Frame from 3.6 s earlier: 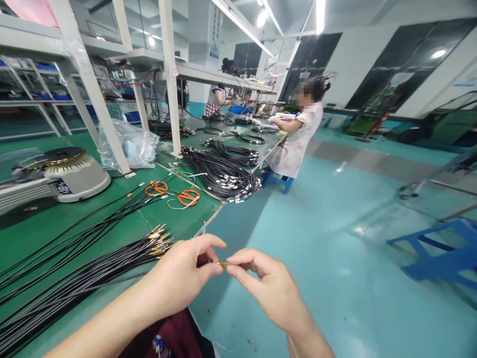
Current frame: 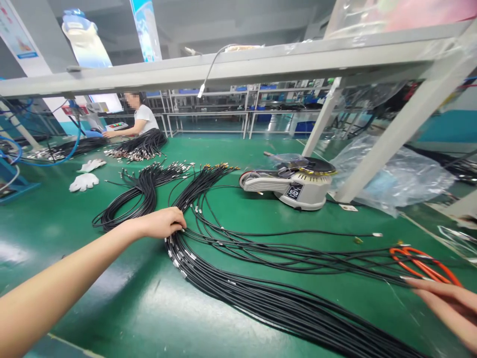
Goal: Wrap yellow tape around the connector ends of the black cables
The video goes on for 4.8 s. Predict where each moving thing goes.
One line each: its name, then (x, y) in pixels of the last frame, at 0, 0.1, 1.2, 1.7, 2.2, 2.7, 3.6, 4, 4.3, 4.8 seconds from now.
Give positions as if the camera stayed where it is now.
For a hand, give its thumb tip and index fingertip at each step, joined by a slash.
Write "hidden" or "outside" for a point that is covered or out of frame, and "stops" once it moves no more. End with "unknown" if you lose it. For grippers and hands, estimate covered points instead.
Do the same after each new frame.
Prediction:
black cable with connector: hidden hidden (233, 264) (254, 281) (326, 302) outside hidden hidden hidden hidden
left hand: (182, 227)/(186, 231) (183, 231)/(186, 233) (199, 245)/(196, 251) (245, 276)/(242, 282) (255, 280)/(246, 282) outside unknown

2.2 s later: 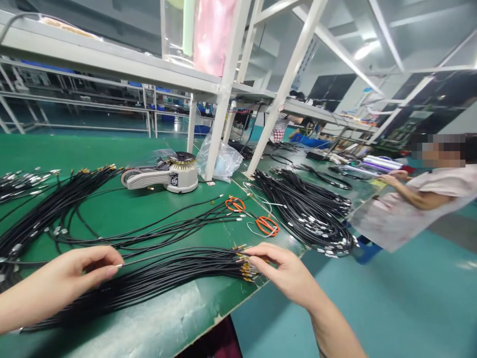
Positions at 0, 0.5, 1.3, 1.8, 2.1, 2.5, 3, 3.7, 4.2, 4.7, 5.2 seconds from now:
black cable with connector: (179, 250) (236, 286) (259, 297) (265, 304) (270, 306) (267, 315) (122, 340) hidden hidden hidden hidden
black cable with connector: hidden hidden hidden hidden hidden hidden hidden hidden (127, 264) (128, 268) (182, 276)
left hand: (125, 267)/(123, 274) (233, 293)/(228, 296) (261, 302)/(252, 304) (263, 306)/(258, 319) (271, 308)/(265, 320) (271, 317)/(266, 332) (267, 307)/(262, 300) (29, 293)/(46, 294) (56, 275)/(60, 280) (65, 280)/(71, 286) (168, 278)/(165, 288)
right hand: (252, 257)/(243, 256) (243, 284)/(233, 281) (271, 294)/(269, 298) (272, 300)/(272, 310) (276, 302)/(275, 314) (273, 314)/(271, 327) unknown

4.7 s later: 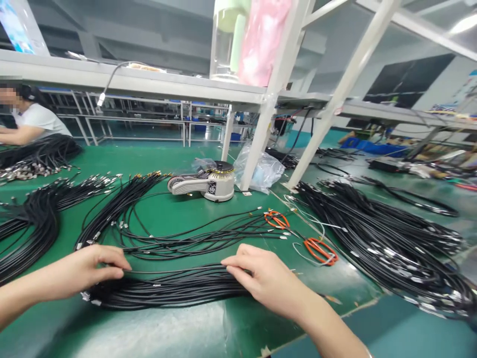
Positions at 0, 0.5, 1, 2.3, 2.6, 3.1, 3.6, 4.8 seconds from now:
black cable with connector: (175, 271) (227, 291) (282, 317) (349, 350) (351, 355) outside hidden hidden
left hand: (128, 270)/(131, 276) (215, 290)/(210, 299) (254, 315)/(253, 322) outside/(340, 357) (352, 356)/outside outside outside/(331, 332) unknown
right hand: (232, 265)/(223, 269) (243, 304)/(235, 291) (334, 333)/(316, 335) (364, 350)/outside (367, 355)/outside outside unknown

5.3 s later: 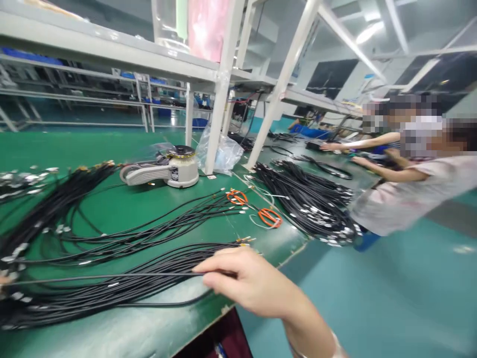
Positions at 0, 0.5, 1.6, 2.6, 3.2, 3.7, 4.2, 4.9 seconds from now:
black cable with connector: (104, 277) (162, 298) (258, 290) (258, 302) (260, 311) (165, 313) (164, 198) (198, 206)
right hand: (205, 283)/(192, 279) (213, 285)/(201, 290) (267, 287)/(264, 289) (268, 295)/(270, 313) (264, 309)/(264, 323) (256, 307)/(260, 322) (250, 156)/(247, 159) unknown

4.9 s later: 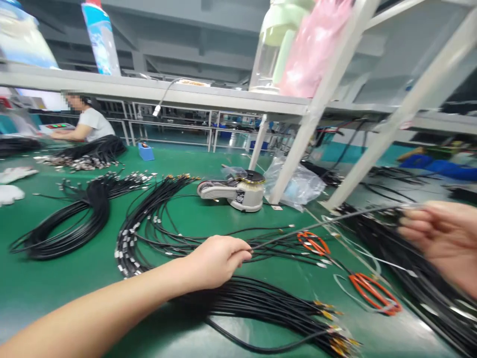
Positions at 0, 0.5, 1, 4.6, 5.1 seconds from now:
black cable with connector: (272, 240) (204, 218) hidden hidden hidden
black cable with connector: (235, 341) (235, 341) (235, 341) (103, 277) (76, 309)
left hand: (248, 251)/(250, 257) (120, 213)/(124, 217) (132, 267)/(142, 269) (174, 314)/(164, 326) (198, 346)/(197, 350)

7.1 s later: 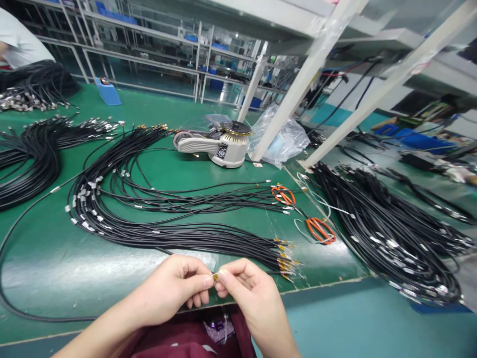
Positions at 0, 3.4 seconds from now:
black cable with connector: (7, 244) (44, 228)
left hand: (216, 278)/(214, 294) (163, 260)/(167, 263)

